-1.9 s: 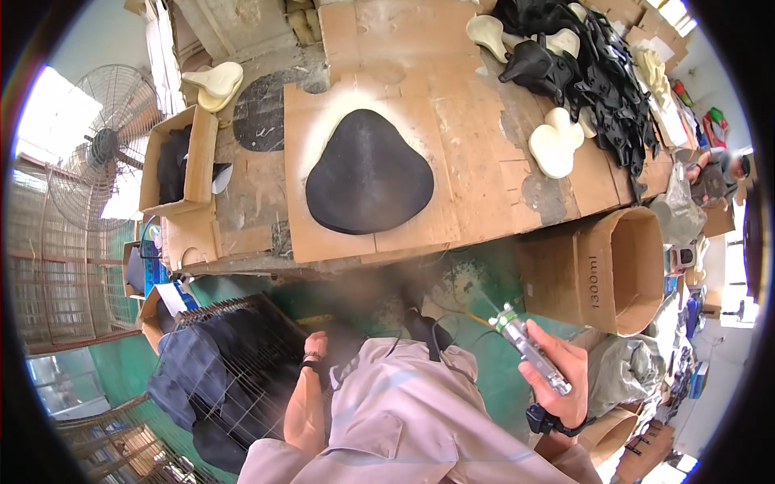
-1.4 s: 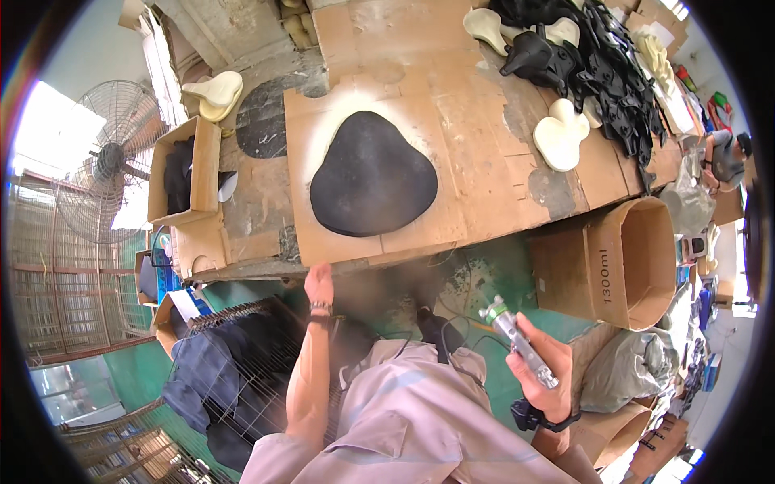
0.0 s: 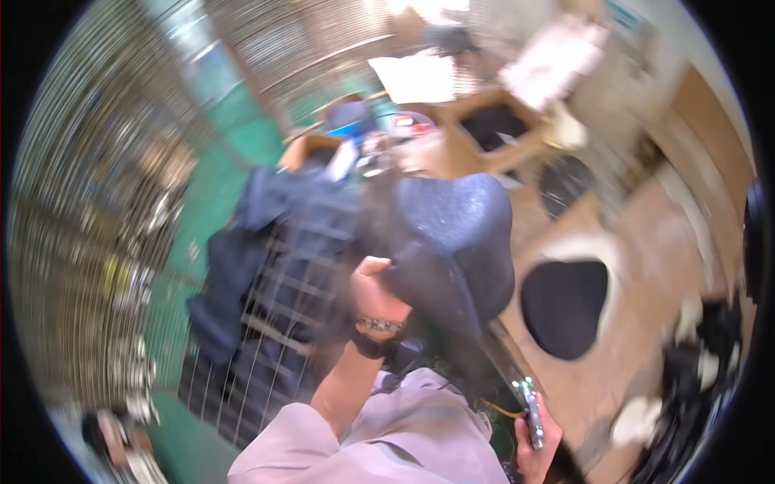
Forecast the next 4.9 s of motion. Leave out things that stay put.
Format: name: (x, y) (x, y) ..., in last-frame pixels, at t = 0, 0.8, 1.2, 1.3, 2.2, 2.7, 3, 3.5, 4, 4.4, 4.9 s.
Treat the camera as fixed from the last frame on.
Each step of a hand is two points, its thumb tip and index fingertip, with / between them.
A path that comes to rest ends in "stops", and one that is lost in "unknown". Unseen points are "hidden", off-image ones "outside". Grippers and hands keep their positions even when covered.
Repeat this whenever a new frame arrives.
metal spray gun: (532, 413) (376, 361) (338, 347) (335, 346) (349, 356) (389, 384) (424, 404) (514, 470) (553, 470) (548, 457) (552, 482)
black saddle cover: (451, 248) (164, 390) (159, 407) (180, 405) (184, 402) (184, 402) (184, 402) (184, 402) (184, 402) (184, 402) hidden
left hand: (377, 264)/(398, 252) (150, 410)/(150, 405) (163, 435)/(160, 431) (192, 439)/(196, 433) (211, 392)/(210, 395) (203, 387)/(199, 390) (228, 346)/(226, 344) (373, 361)/(412, 344) (382, 348)/(380, 350) (377, 351)/(378, 352) (442, 318)/(445, 314)
right hand: (521, 422)/(534, 397) (370, 370)/(369, 349) (331, 359)/(338, 337) (328, 357)/(335, 336) (349, 367)/(346, 344) (393, 396)/(381, 366) (418, 415)/(425, 386) (502, 477)/(525, 454) (539, 470)/(571, 458) (531, 465)/(565, 441) (540, 483)/(566, 471)

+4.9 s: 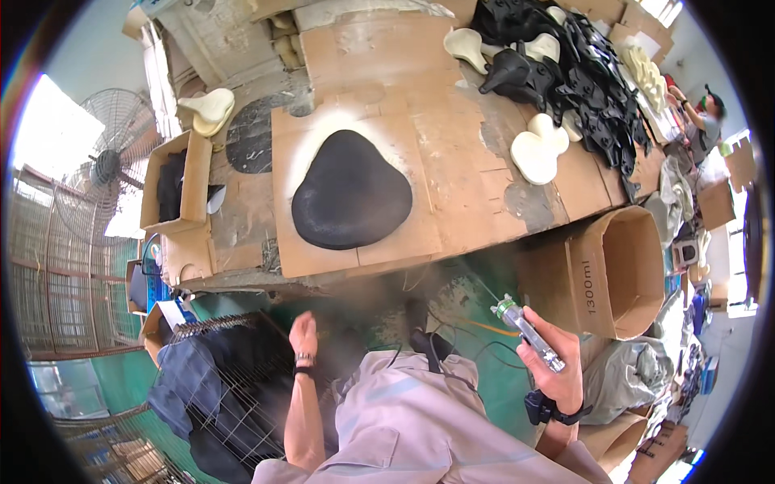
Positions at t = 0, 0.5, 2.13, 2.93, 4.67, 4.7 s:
metal spray gun: (529, 334) (523, 316) (486, 345) (487, 349) (518, 314) (517, 313)
black saddle cover: (350, 195) (350, 195) (350, 195) (350, 195) (337, 160) (327, 150)
left hand: (310, 323)/(309, 317) (345, 222)/(336, 201) (325, 372)/(330, 370) (334, 364)/(336, 365) (287, 175)/(288, 161) (275, 170)/(277, 153)
right hand: (519, 350)/(526, 311) (513, 333)/(522, 287) (484, 363)/(480, 318) (483, 366)/(482, 318) (514, 330)/(513, 290) (513, 329)/(511, 290)

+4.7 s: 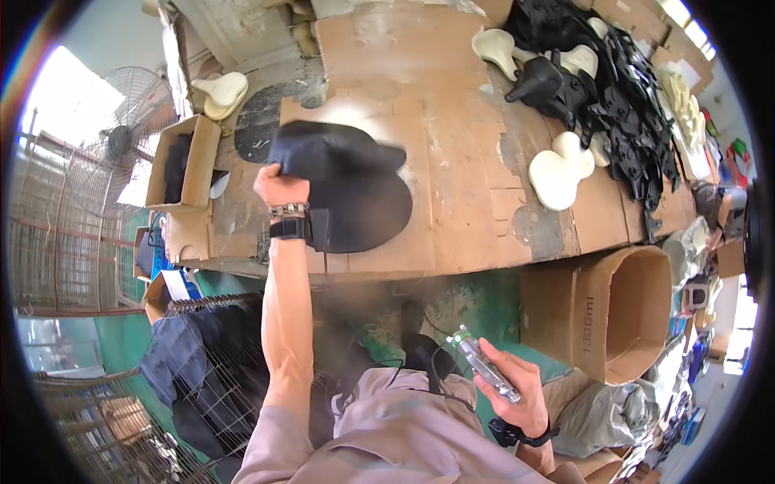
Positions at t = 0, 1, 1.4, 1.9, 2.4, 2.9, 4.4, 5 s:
metal spray gun: (486, 367) (294, 428) (277, 447) (300, 428) (388, 381) (481, 381) (451, 351) (438, 395)
black saddle cover: (331, 151) outside outside outside stops
left hand: (275, 167)/(280, 149) outside outside outside (348, 438)/(349, 440) (301, 377)/(300, 371) (302, 362)/(301, 357) (307, 360)/(302, 359)
right hand: (478, 380)/(485, 342) (307, 436)/(279, 420) (290, 455)/(267, 439) (309, 438)/(285, 417) (395, 395)/(381, 364) (472, 394)/(485, 358) (439, 363)/(452, 324) (436, 404)/(441, 365)

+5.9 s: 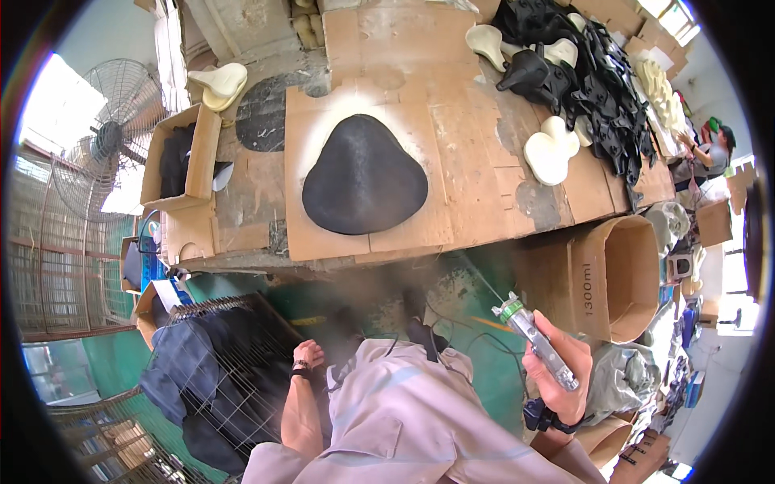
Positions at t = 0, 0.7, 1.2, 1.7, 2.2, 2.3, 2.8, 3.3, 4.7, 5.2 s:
metal spray gun: (538, 344) (532, 357) (515, 341) (474, 320) (385, 338) (365, 347) (358, 370) (447, 352) (538, 342) (518, 306)
black saddle cover: (363, 179) (363, 179) (365, 175) (264, 201) (233, 454) (241, 470) (316, 473) stops
left hand: (314, 342)/(313, 339) (328, 224)/(316, 219) (332, 188)/(328, 192) (214, 259)/(215, 239) outside/(237, 477) outside (363, 473)/(374, 481) (325, 362)/(321, 356) (322, 354)/(321, 349) (322, 353)/(321, 346)
right hand: (525, 359)/(539, 314) (517, 374)/(528, 336) (505, 354)/(517, 321) (469, 335)/(463, 301) (390, 355)/(363, 328) (375, 360)/(344, 340) (372, 381)/(340, 364) (445, 367)/(430, 334) (527, 355)/(538, 321) (506, 321)/(519, 281)

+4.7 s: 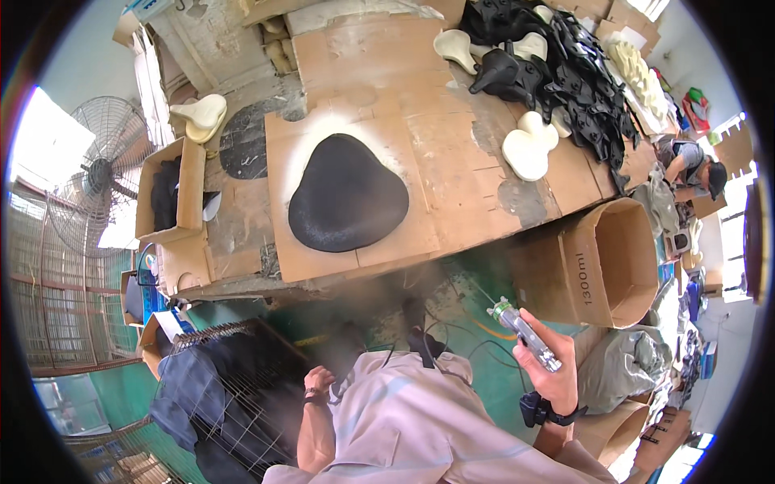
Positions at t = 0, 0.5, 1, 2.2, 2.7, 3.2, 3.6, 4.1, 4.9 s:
metal spray gun: (526, 335) (497, 301) (491, 334) (517, 347) (489, 358) (515, 355) (493, 336) (430, 324) (333, 344)
black saddle cover: (346, 197) (346, 197) (346, 197) (346, 197) (346, 197) (346, 197) (340, 163) (195, 319) (247, 441)
left hand: (323, 369)/(322, 364) (323, 368)/(322, 362) (325, 370)/(324, 364) (325, 354)/(327, 351) (310, 270)/(305, 264) (313, 233)/(304, 229) (284, 160)/(285, 143) (185, 361)/(167, 335) (287, 450)/(285, 442)
right hand: (516, 349)/(522, 314) (488, 317)/(496, 276) (484, 353)/(486, 311) (507, 364)/(514, 323) (485, 371)/(490, 335) (505, 364)/(516, 332) (485, 346)/(491, 314) (432, 340)/(416, 311) (343, 354)/(317, 337)

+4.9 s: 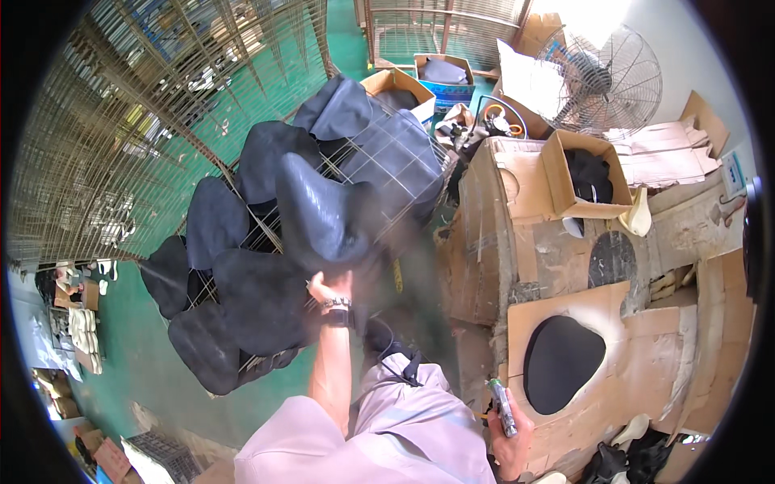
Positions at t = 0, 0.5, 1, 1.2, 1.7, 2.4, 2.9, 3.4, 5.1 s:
metal spray gun: (503, 407) (505, 437) outside outside outside outside outside outside outside
black saddle cover: (325, 218) (340, 222) (340, 222) (340, 222) (340, 222) (340, 222) (340, 222) (340, 222) hidden
left hand: (316, 270)/(324, 266) (405, 312)/(402, 310) (395, 308)/(395, 307) (416, 301)/(417, 300) (406, 306)/(405, 311) (424, 313)/(425, 313) (397, 308)/(399, 311) (421, 315)/(422, 315) (523, 314)/(533, 307)
right hand: (494, 415)/(507, 391) (494, 441)/(510, 425) outside outside outside outside outside outside outside

